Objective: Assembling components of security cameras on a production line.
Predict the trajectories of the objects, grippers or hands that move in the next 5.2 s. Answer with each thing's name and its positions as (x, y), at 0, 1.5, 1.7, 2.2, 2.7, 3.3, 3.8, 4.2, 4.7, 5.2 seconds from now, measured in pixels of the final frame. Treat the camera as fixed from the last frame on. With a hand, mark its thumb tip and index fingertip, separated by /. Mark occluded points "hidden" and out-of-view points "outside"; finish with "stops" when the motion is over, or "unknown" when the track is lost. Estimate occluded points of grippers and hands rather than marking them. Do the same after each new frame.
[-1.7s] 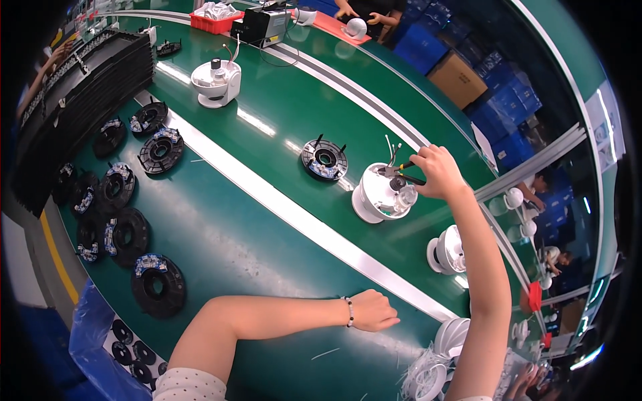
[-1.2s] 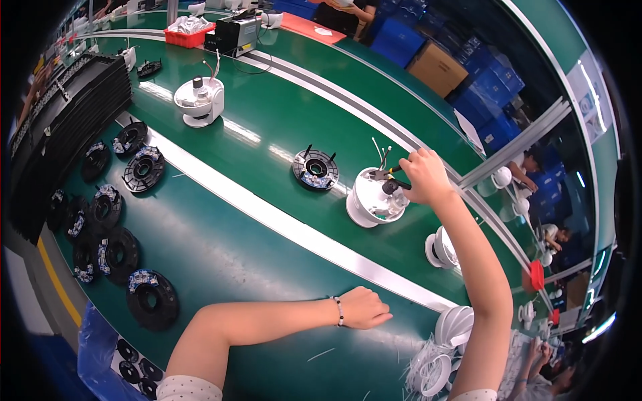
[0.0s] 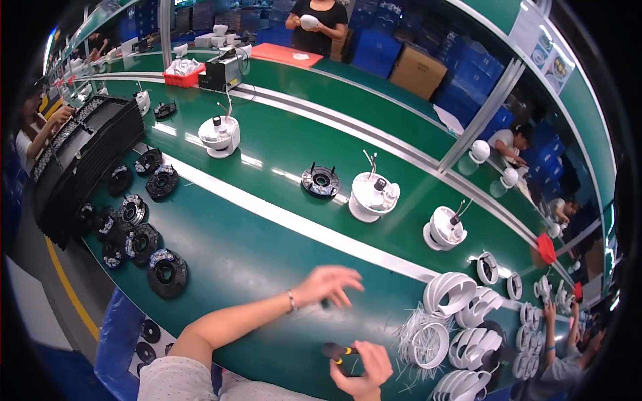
black and yellow cutting pliers: (343, 352) (282, 339) stops
black disc with circuit board: (321, 181) (338, 212) (330, 240) (324, 258) (321, 260) (312, 236) (314, 239) (309, 257) (304, 255) (300, 250)
white plastic housing ring: (429, 344) (429, 344) (429, 344) (424, 345) (430, 341) (349, 288) (352, 262) (318, 261) (306, 259) (302, 253)
left hand: (339, 277)/(347, 270) (324, 204)/(323, 192) (305, 230)/(316, 219) (305, 257)/(317, 241) (307, 262)/(317, 238) (307, 254)/(286, 214) (313, 261)/(292, 220) (288, 230)/(324, 244) (288, 232)/(321, 242) (284, 227)/(317, 237)
right hand: (336, 359)/(355, 342) (381, 334)/(394, 324) (438, 319)/(450, 310) (445, 333)/(446, 332) (450, 331)/(451, 329) (363, 292)/(387, 268) (337, 273)/(379, 247) (302, 280)/(352, 240) (292, 282)/(332, 235) (292, 282)/(321, 229)

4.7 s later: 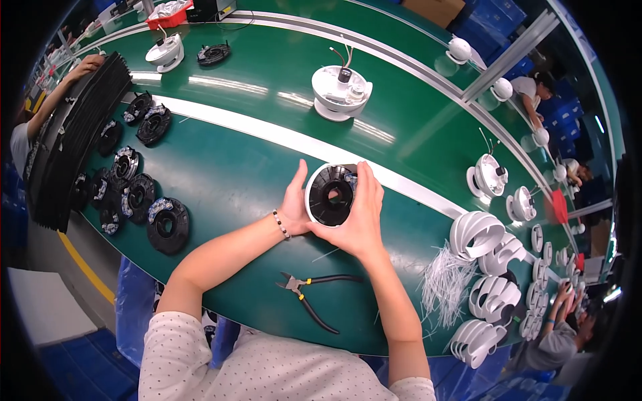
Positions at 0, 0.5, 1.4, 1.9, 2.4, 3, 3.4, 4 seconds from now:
black and yellow cutting pliers: (307, 289) (307, 289) (307, 289) (297, 281) (414, 200) (434, 116) (436, 121) (513, 181)
black disc with circuit board: (333, 194) (328, 187) (291, 131) (296, 87) (410, 144) stops
white plastic housing ring: (333, 194) (328, 188) (297, 131) (298, 87) (410, 144) stops
left hand: (309, 160)/(349, 171) (304, 154)/(344, 165) (278, 116)/(289, 113) (279, 78)/(268, 76) (362, 90)/(365, 77) (395, 106)/(394, 106) (412, 106)/(413, 102) (332, 221)/(351, 190)
right hand: (316, 221)/(364, 164) (315, 221)/(350, 156) (312, 272)/(321, 228) (324, 319)/(322, 271) (422, 217)/(437, 200) (451, 129)/(450, 107) (454, 136)/(455, 121) (494, 199)/(480, 174)

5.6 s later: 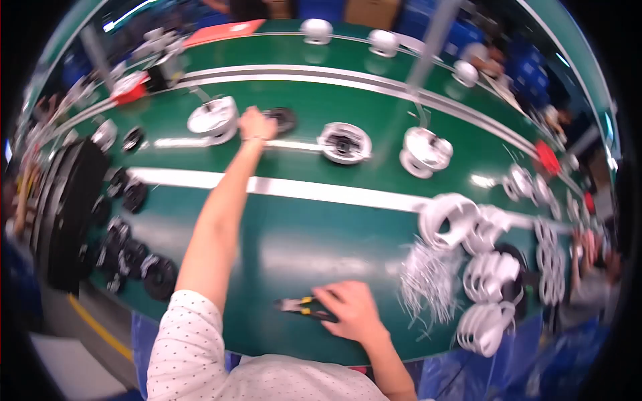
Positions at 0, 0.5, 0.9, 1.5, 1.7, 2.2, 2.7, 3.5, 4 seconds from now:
black disc with circuit board: (279, 121) (279, 148) (257, 192) (239, 218) (237, 224) (251, 198) (259, 231) (259, 232) (249, 232)
white plastic housing ring: (456, 218) (454, 214) (456, 204) (298, 222) (298, 222) (290, 210) (254, 230) (256, 231) (245, 231)
left hand: (279, 119)/(264, 110) (270, 150)/(267, 137) (243, 203)/(231, 185) (237, 236)/(203, 208) (225, 223)/(204, 193) (236, 205)/(229, 196) (217, 205)/(256, 202) (206, 211)/(257, 204) (213, 216)/(245, 202)
right hand: (337, 313)/(335, 287) (457, 207)/(466, 190) (435, 191)/(437, 183) (309, 249)/(305, 221) (293, 250)/(297, 197) (274, 222)/(311, 183) (249, 263)/(263, 186) (242, 263)/(259, 189) (231, 258)/(242, 190)

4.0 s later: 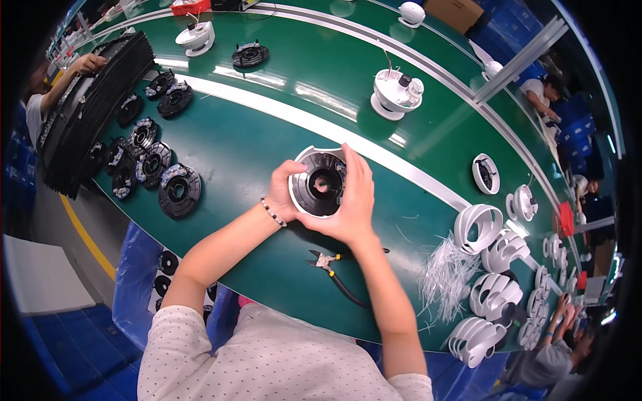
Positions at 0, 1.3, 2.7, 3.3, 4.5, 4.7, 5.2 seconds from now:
black and yellow cutting pliers: (335, 266) (503, 95) (456, 116) (507, 113) (374, 207) (376, 205) (326, 235)
black disc with circuit board: (321, 184) (417, 134) stops
black disc with circuit board: (250, 55) (250, 55) (250, 55) (250, 55) (250, 55) (250, 55) (363, 99)
white plastic housing ring: (319, 182) (457, 175) stops
left hand: (304, 160)/(337, 155) (410, 101)/(404, 94) (437, 110)/(434, 102) (458, 178)/(458, 174) (354, 273)/(351, 273) (364, 143)/(373, 140) (350, 88)/(341, 75)
right hand: (307, 212)/(353, 147) (487, 99)/(494, 90) (473, 128)/(472, 119) (505, 124)/(510, 117) (354, 208)/(356, 193) (354, 213)/(364, 200) (320, 259)/(342, 234)

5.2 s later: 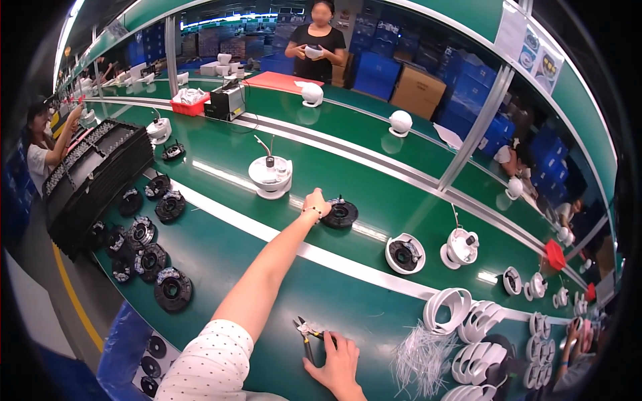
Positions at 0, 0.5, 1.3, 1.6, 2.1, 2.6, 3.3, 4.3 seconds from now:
black disc with circuit board: (339, 213) (346, 221) (348, 238) (330, 228) (272, 277) (273, 277) (311, 297) (293, 290)
white plastic housing ring: (451, 309) (451, 309) (423, 270) (349, 293) (343, 300) (353, 288) (327, 292) (302, 289)
left hand: (326, 203)/(318, 191) (326, 210)/(328, 204) (341, 222)/(337, 219) (324, 212)/(325, 208) (264, 282)/(247, 259) (274, 270)/(280, 238) (312, 323)/(318, 286) (277, 263)/(307, 268)
right hand: (307, 359)/(326, 335) (412, 308)/(424, 299) (416, 291)/(410, 278) (363, 320)/(345, 302) (326, 324)/(349, 274) (346, 294)/(372, 267) (310, 301)/(348, 273) (300, 324)/(320, 256)

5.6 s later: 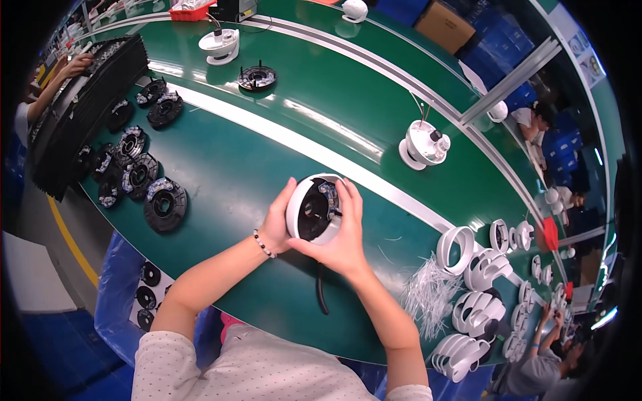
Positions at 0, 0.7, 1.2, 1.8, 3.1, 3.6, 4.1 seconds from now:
black and yellow cutting pliers: (321, 284) (321, 284) (321, 284) (370, 262) (465, 226) (426, 189) (419, 198)
black disc with circuit board: (317, 209) (308, 209) (348, 170) (409, 150) stops
white plastic housing ring: (316, 209) (308, 209) (350, 170) (409, 149) stops
white camera body with lens and wires: (424, 144) (424, 144) (424, 144) (424, 144) (365, 144) (361, 183) (367, 192)
left hand: (291, 176)/(329, 184) (303, 195)/(328, 189) (324, 148)/(333, 139) (414, 136)/(424, 112) (346, 158)/(349, 140) (345, 189)/(344, 158) (352, 190)/(350, 169)
right hand: (292, 243)/(342, 182) (284, 237)/(339, 179) (317, 231)/(381, 192) (340, 287)/(357, 254) (434, 263)/(464, 212) (429, 224)/(425, 171) (421, 231)/(426, 190)

